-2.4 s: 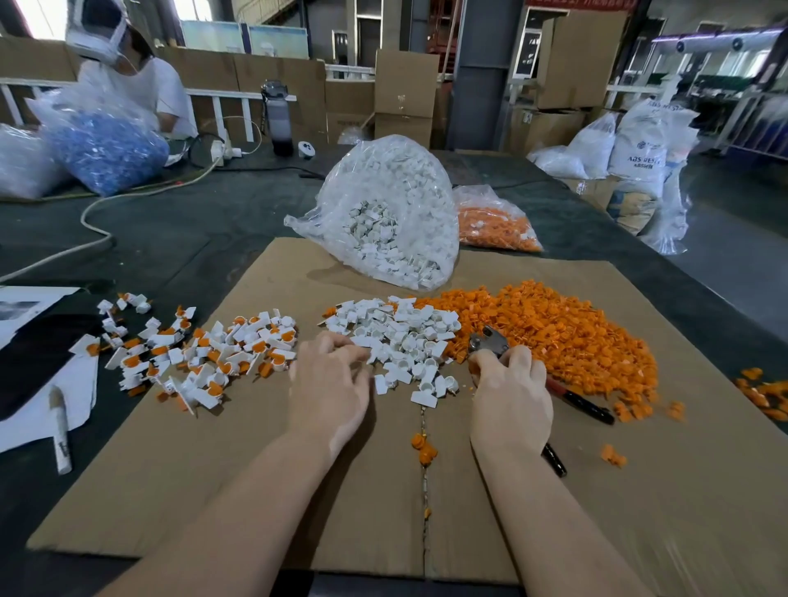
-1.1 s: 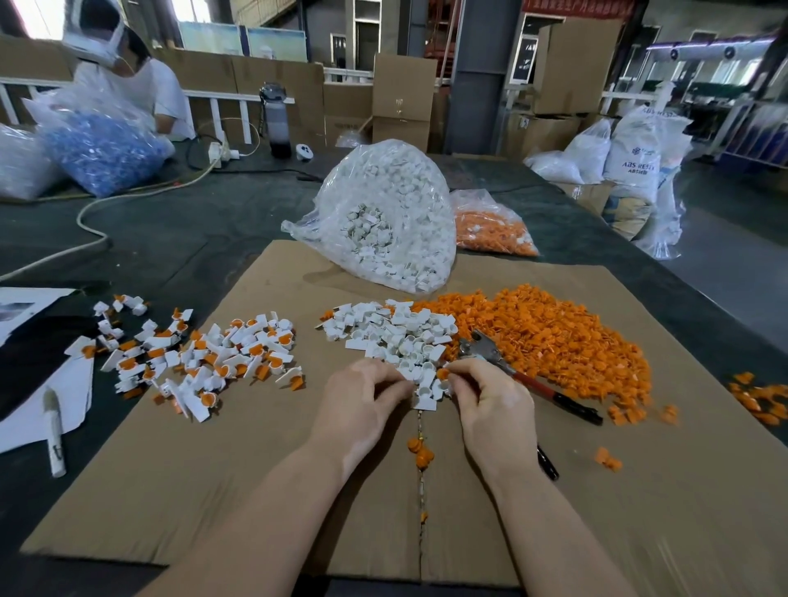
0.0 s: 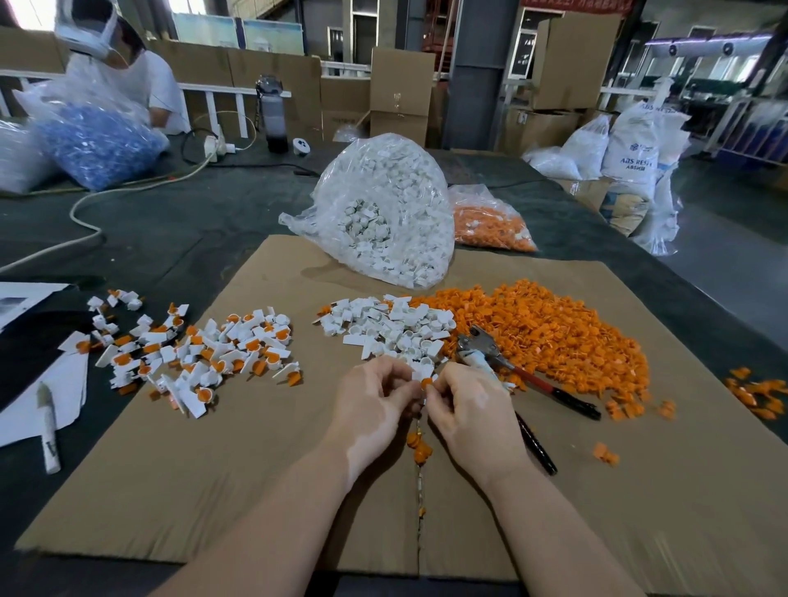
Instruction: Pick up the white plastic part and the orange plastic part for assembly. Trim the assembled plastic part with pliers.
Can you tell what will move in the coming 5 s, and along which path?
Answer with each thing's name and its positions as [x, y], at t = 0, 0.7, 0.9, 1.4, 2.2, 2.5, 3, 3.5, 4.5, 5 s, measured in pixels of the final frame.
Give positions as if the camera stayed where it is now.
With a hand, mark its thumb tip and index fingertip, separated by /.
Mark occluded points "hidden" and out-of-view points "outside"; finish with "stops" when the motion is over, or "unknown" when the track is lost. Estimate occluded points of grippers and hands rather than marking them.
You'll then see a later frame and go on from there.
pliers with red and black handles: [495, 361] [495, 361] [495, 361] [495, 361] [440, 358] [428, 370] [426, 372] [496, 354] [510, 354] [510, 354]
white plastic part: [415, 382] [414, 374] [414, 373] [413, 370] [393, 350] [392, 350] [390, 352] [395, 358] [418, 382] [370, 362]
orange plastic part: [426, 383] [422, 379] [421, 379] [420, 377] [399, 351] [398, 352] [398, 354] [405, 367] [418, 387] [374, 356]
left hand: [417, 382]/[417, 382] [409, 372]/[416, 363] [409, 372]/[414, 363] [416, 373]/[408, 367] [401, 353]/[398, 351] [397, 353]/[397, 351] [393, 354]/[392, 353] [397, 353]/[404, 341] [431, 390]/[434, 355] [375, 356]/[376, 334]
right hand: [431, 389]/[444, 404] [423, 383]/[418, 363] [423, 383]/[419, 364] [429, 377]/[439, 352] [441, 372]/[462, 407] [431, 383]/[450, 415] [436, 403]/[451, 412] [493, 369]/[515, 362] [430, 388]/[427, 388] [490, 374]/[490, 356]

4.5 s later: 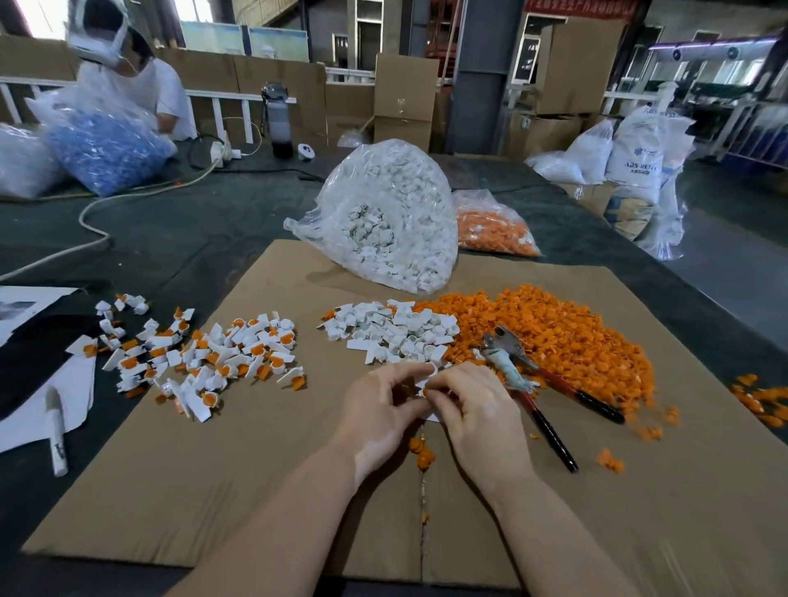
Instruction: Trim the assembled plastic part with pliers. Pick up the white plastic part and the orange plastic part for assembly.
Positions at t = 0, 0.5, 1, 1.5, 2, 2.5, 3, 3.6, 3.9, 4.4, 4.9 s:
white plastic part: [421, 386] [374, 366] hidden hidden hidden hidden hidden hidden hidden hidden hidden
orange plastic part: [421, 391] [378, 360] hidden hidden hidden hidden hidden hidden hidden hidden hidden
white plastic part: hidden [434, 414] [434, 414] [431, 404] [413, 381] [425, 383] [425, 379] [426, 388] [430, 396] [421, 378] [420, 381]
orange plastic part: hidden hidden hidden [461, 384] [449, 380] [443, 385] [444, 382] [435, 392] [434, 398] [427, 385] [429, 386]
left hand: [435, 395]/[437, 360] [378, 361]/[379, 338] [338, 364]/[313, 336] [454, 399]/[431, 390] [423, 374]/[424, 353] [425, 384]/[433, 364] [422, 380]/[422, 363] [431, 390]/[429, 390] [433, 400]/[435, 402] [419, 383]/[428, 369] [427, 382]/[430, 372]
right hand: [433, 393]/[431, 392] [493, 379]/[494, 361] [476, 385]/[478, 381] [455, 389]/[451, 376] [456, 388]/[453, 376] [450, 391]/[448, 384] [449, 387]/[446, 382] [439, 397]/[440, 400] [441, 403]/[442, 406] [428, 393]/[424, 363] [430, 391]/[423, 369]

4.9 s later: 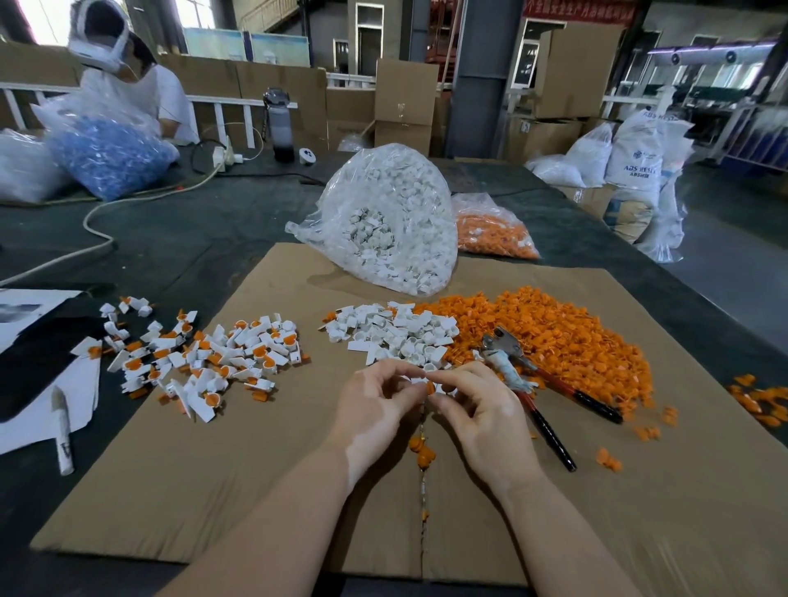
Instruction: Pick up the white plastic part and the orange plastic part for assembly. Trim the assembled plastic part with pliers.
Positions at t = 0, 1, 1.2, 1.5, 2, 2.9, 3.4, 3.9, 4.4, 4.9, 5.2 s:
pliers with red and black handles: [512, 362] [473, 351] [433, 366] [430, 369] [429, 375] [512, 359] [519, 361] stops
white plastic part: [420, 382] [399, 356] [399, 354] [397, 355] [395, 359] [409, 371] [422, 382] [366, 364] [340, 366] [313, 368] [313, 368]
orange plastic part: [428, 386] [407, 356] [404, 352] [403, 354] [401, 360] [419, 381] [424, 389] [370, 361] [346, 364] [323, 368] [323, 368]
left hand: [427, 382]/[430, 373] [409, 358]/[407, 351] [404, 356]/[403, 351] [403, 356]/[401, 348] [401, 360]/[401, 351] [406, 361]/[415, 343] [438, 395]/[437, 364] [367, 359]/[377, 350] [316, 360]/[328, 330] [408, 368]/[405, 349] [415, 365]/[421, 358]
right hand: [430, 391]/[423, 370] [476, 366]/[495, 373] [440, 383]/[452, 415] [438, 388]/[452, 415] [430, 394]/[447, 401] [499, 375]/[525, 355] [433, 389]/[428, 387] [492, 372]/[485, 351] [495, 380]/[478, 355] [475, 376]/[472, 380] [466, 369]/[457, 350]

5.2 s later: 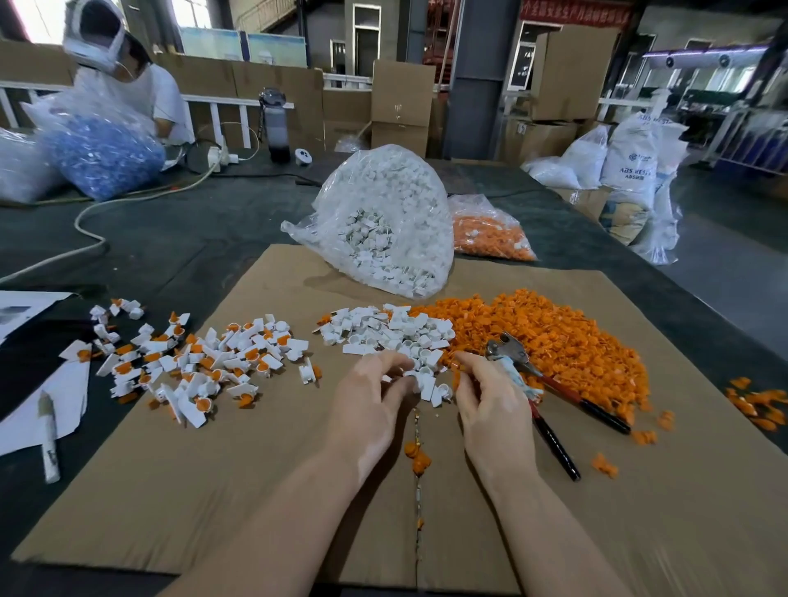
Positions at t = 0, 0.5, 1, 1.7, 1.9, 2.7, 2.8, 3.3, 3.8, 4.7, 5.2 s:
pliers with red and black handles: [517, 368] [517, 368] [517, 368] [517, 368] [517, 368] [517, 368] [517, 368] [517, 368] [514, 367] [426, 373] [424, 373]
white plastic part: [401, 374] [419, 379] [431, 387] [421, 387] [421, 388] [415, 384] [415, 383] [414, 382] [409, 372] [392, 357] [392, 360]
orange plastic part: [458, 368] [431, 380] [441, 374] [430, 391] [428, 393] [424, 387] [423, 387] [424, 386] [420, 376] [398, 359] [398, 361]
left hand: [410, 369]/[417, 362] [424, 384]/[421, 372] [431, 386]/[441, 361] [421, 390]/[422, 385] [422, 395]/[422, 391] [414, 387]/[426, 370] [417, 386]/[425, 369] [426, 383]/[427, 372] [418, 374]/[417, 364] [398, 360]/[397, 349] [396, 361]/[393, 350]
right hand: [462, 373]/[453, 354] [438, 382]/[434, 382] [449, 373]/[440, 383] [434, 392]/[450, 408] [430, 393]/[445, 410] [426, 391]/[415, 369] [426, 392]/[415, 368] [424, 392]/[419, 370] [513, 389]/[549, 377] [433, 385]/[453, 418] [415, 382]/[434, 406]

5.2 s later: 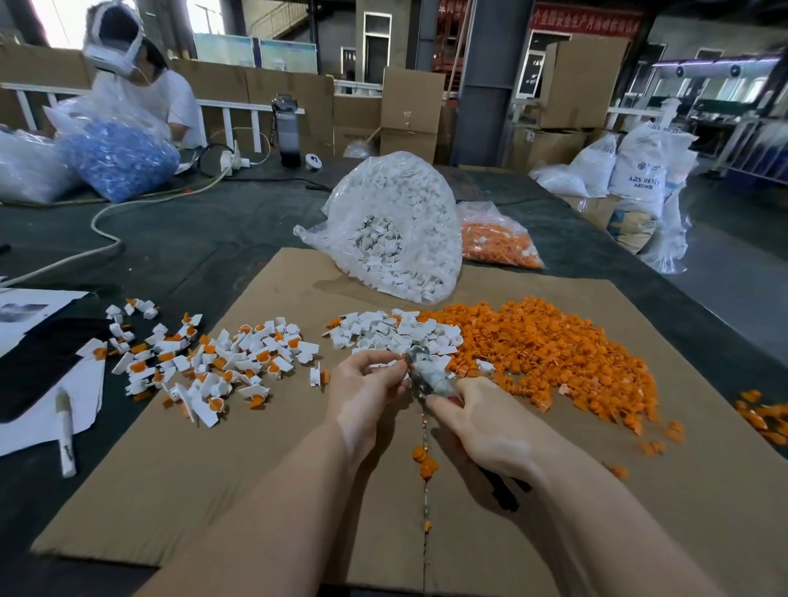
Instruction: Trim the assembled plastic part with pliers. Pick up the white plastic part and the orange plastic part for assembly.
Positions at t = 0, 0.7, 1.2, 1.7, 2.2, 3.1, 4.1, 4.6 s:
pliers with red and black handles: [435, 378] [489, 370] [520, 362] [526, 376] stops
white plastic part: [401, 364] [406, 372] [418, 385] [430, 396] [360, 374] [308, 376] stops
orange plastic part: [408, 366] [410, 379] [423, 393] [428, 406] [363, 384] [316, 370] stops
orange plastic part: hidden hidden hidden hidden hidden [469, 394] [455, 384] [448, 398]
left hand: [405, 366]/[402, 355] [403, 366]/[416, 355] [413, 372]/[429, 368] [419, 380]/[433, 375] [345, 360]/[359, 351] [435, 386]/[433, 376] [435, 384]/[439, 377] [442, 395]/[439, 394]
right hand: [423, 387]/[442, 412] [478, 381]/[506, 383] [494, 392]/[505, 368] [450, 410]/[440, 395] [516, 419]/[508, 399] [475, 387]/[466, 385] [460, 388]/[457, 391] [450, 400]/[463, 417]

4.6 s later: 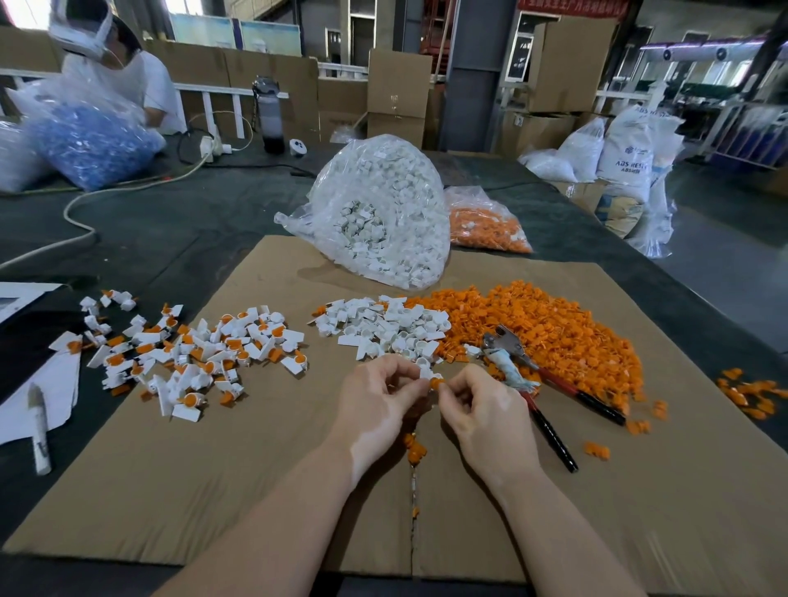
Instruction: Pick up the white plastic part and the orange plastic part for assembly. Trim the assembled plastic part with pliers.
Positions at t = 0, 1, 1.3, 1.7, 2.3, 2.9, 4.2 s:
pliers with red and black handles: [511, 362] [511, 362] [511, 362] [511, 362] [502, 350] [429, 365] [506, 356]
white plastic part: [426, 375] [418, 373] [418, 374] [418, 371] [403, 359] [393, 351] [401, 361]
orange plastic part: [436, 383] [430, 381] [430, 380] [428, 379] [417, 362] [400, 351] [407, 367]
left hand: [429, 380]/[426, 379] [421, 380]/[430, 366] [422, 378]/[430, 366] [427, 378]/[425, 367] [414, 361]/[411, 353] [395, 350]/[394, 344] [397, 352]/[412, 338]
right hand: [438, 385]/[451, 402] [432, 385]/[426, 366] [433, 384]/[427, 366] [457, 371]/[462, 350] [507, 364]/[537, 365] [445, 387]/[457, 417] [503, 370]/[542, 365]

